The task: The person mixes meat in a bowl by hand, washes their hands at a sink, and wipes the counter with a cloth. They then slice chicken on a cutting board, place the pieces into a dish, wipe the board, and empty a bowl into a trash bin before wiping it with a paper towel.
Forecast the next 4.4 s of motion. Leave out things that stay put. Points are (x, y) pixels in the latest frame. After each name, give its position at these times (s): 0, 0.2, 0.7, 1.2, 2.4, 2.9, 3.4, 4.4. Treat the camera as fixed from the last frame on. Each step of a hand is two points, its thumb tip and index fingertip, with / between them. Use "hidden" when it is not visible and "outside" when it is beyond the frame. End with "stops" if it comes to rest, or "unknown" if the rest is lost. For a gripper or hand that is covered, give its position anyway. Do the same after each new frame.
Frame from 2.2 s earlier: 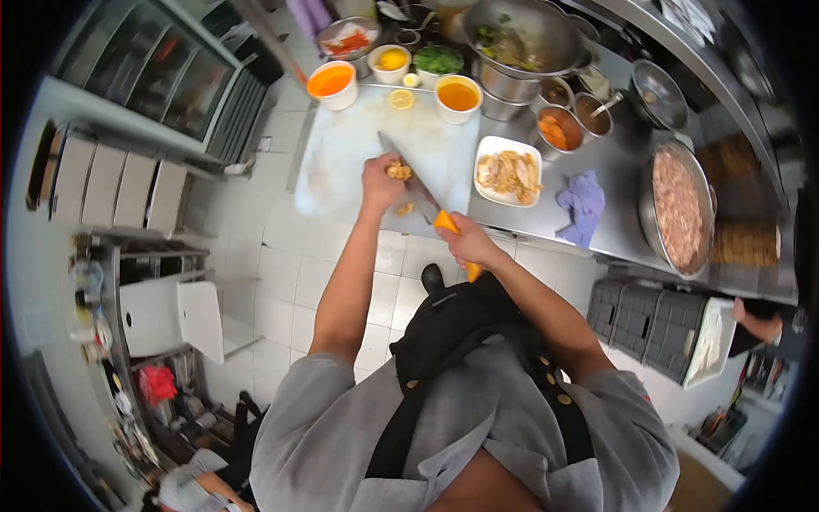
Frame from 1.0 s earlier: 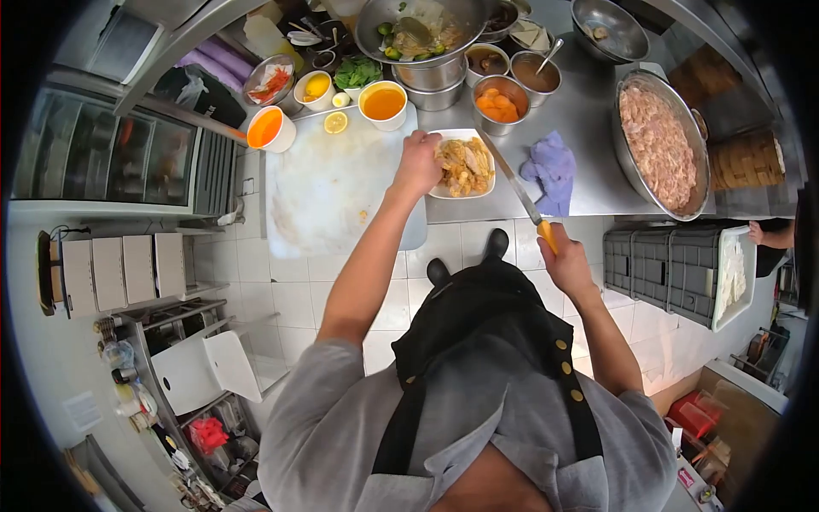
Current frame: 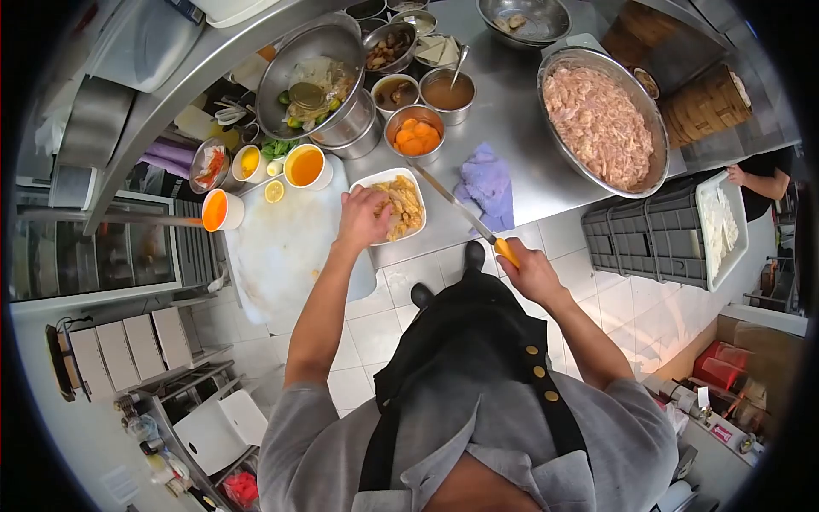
knife with orange handle: (471, 218) (476, 218) (504, 182) (344, 267) (384, 276) (355, 351) (313, 248) (291, 256)
purple cleaning cloth: (486, 187) (486, 187) (487, 215) (363, 413) (335, 382) (275, 352) (305, 272) (495, 223)
left hand: (388, 206)/(387, 195) (372, 194)/(369, 190) (471, 228)/(474, 205) (345, 411)/(352, 399) (310, 379)/(316, 363) (249, 349)/(243, 347) (305, 299)/(296, 278) (499, 235)/(503, 218)
right hand: (501, 256)/(510, 244) (506, 258)/(512, 245) (528, 231)/(530, 225) (379, 294)/(373, 278) (432, 323)/(434, 308) (401, 365)/(388, 347) (346, 295)/(346, 274) (468, 234)/(477, 207)

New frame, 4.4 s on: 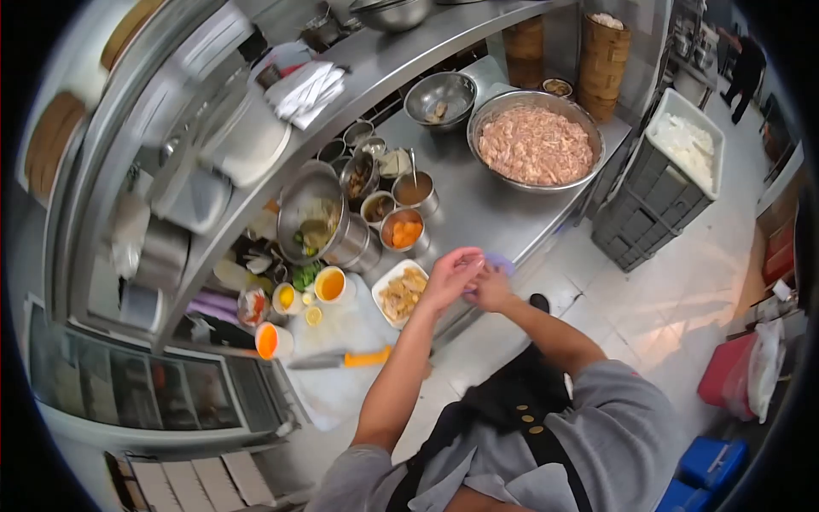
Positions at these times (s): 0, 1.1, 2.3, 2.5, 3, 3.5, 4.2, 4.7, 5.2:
white square dish of chicken: (402, 293) (402, 293) (402, 293) (402, 293) (415, 295) (447, 115) (438, 142) stops
purple cleaning cloth: (494, 269) (605, 177) (559, 224) (502, 315) (474, 395) (426, 284) (415, 298) (416, 317) (399, 343)
small steel bowl with chicken pieces: (440, 100) (468, 64) stops
left hand: (474, 259)/(475, 248) (453, 80)/(450, 80) (508, 186)/(508, 189) (488, 298)/(491, 288) (463, 378)/(466, 377) (436, 280)/(412, 287) (423, 294)/(400, 288) (437, 310)/(426, 308) (354, 361)/(353, 349)
right hand: (474, 286)/(471, 262) (600, 163)/(604, 164) (558, 220)/(548, 208) (467, 261)/(462, 252) (431, 273)/(431, 274) (460, 102)/(458, 104) (444, 124)/(448, 125) (466, 190)/(451, 195) (419, 338)/(399, 355)

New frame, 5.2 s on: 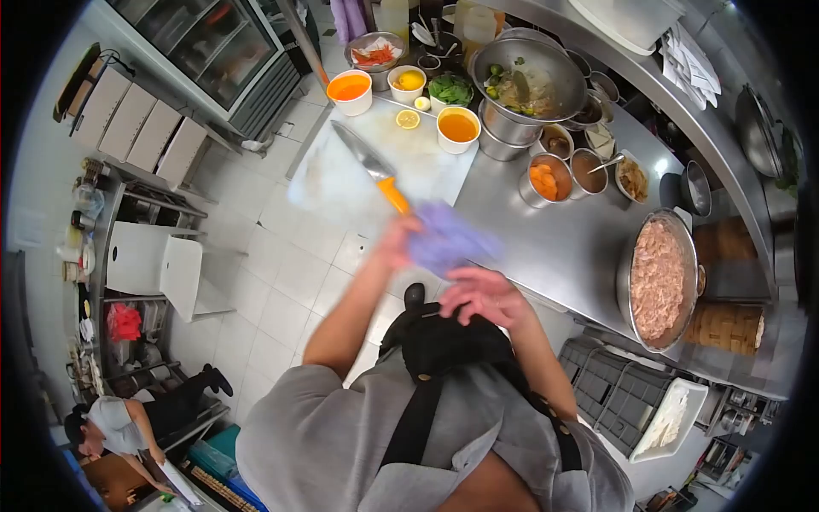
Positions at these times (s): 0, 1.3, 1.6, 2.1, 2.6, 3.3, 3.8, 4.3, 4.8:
purple cleaning cloth: (448, 239) (460, 234) (496, 221) (496, 221) (496, 221) hidden hidden hidden hidden
large steel mixing bowl: (529, 77) (391, 109) (233, 152) (213, 114) (227, 84) (281, 5) outside outside outside
white paper towel: hidden hidden outside outside outside (255, 36) outside outside (292, 3)
left hand: (409, 208)/(420, 197) (331, 127)/(327, 127) (208, 173)/(204, 172) (194, 135)/(190, 135) (211, 94)/(208, 94) (268, 21)/(271, 23) outside outside outside
right hand: (491, 282)/(453, 260) (454, 221)/(461, 201) (465, 171)/(482, 154) outside outside (212, 20)/(209, 21) outside outside outside

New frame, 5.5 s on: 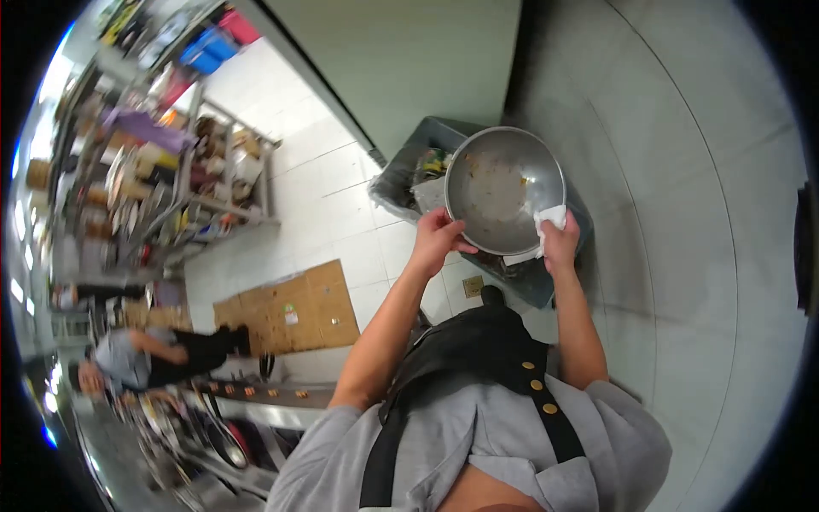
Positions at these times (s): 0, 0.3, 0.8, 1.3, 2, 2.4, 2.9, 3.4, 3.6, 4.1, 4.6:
large steel mixing bowl: (505, 191) (499, 180) (511, 173) (527, 176) (534, 165) (522, 182) (455, 160) (269, 185) (243, 159) (234, 48) (140, 88)
white paper towel: (548, 224) (531, 152) (519, 141) (499, 186) (503, 186) (515, 170) (469, 183) (490, 237) hidden hidden hidden
left hand: (463, 217)/(469, 211) (475, 215)/(475, 210) (481, 197)/(481, 194) (493, 189)/(489, 184) (512, 178)/(511, 168) (490, 194)/(490, 187) (426, 172)/(426, 170) (254, 208)/(256, 205) (234, 182)/(237, 179) (228, 63)/(230, 63) (148, 87)/(147, 90)
right hand: (546, 215)/(550, 203) (529, 149)/(553, 137) (515, 154)/(520, 135) (516, 177)/(505, 164) (521, 194)/(508, 186) (513, 182)/(501, 168) (470, 192)/(460, 180) (476, 225)/(478, 218) (435, 233)/(438, 234) (308, 119)/(312, 119) (291, 42)/(296, 39)

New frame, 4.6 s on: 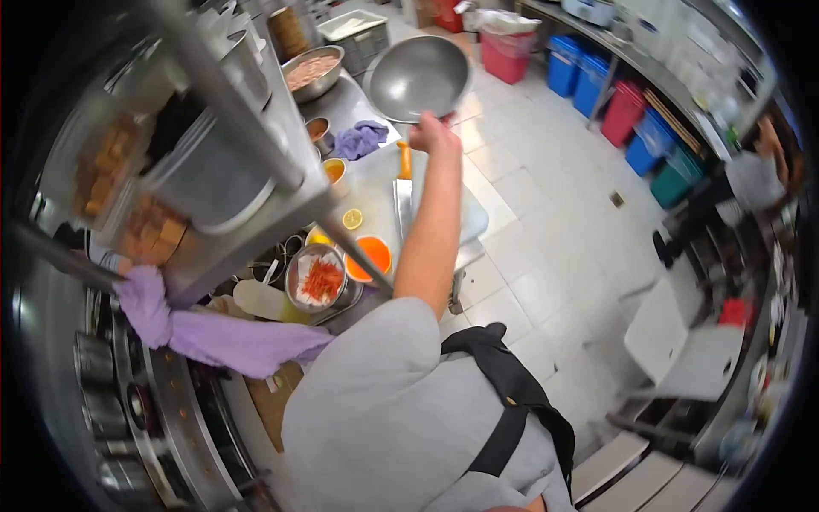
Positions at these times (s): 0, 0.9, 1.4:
purple cleaning cloth: (361, 140) (356, 140) (304, 111)
large steel mixing bowl: (418, 79) (268, 143) (268, 143)
left hand: (427, 110)/(421, 110) (362, 133)/(352, 135) (307, 107)/(291, 111)
right hand: (568, 412)/(575, 412) (569, 60)/(567, 59) (489, 95)/(487, 98)

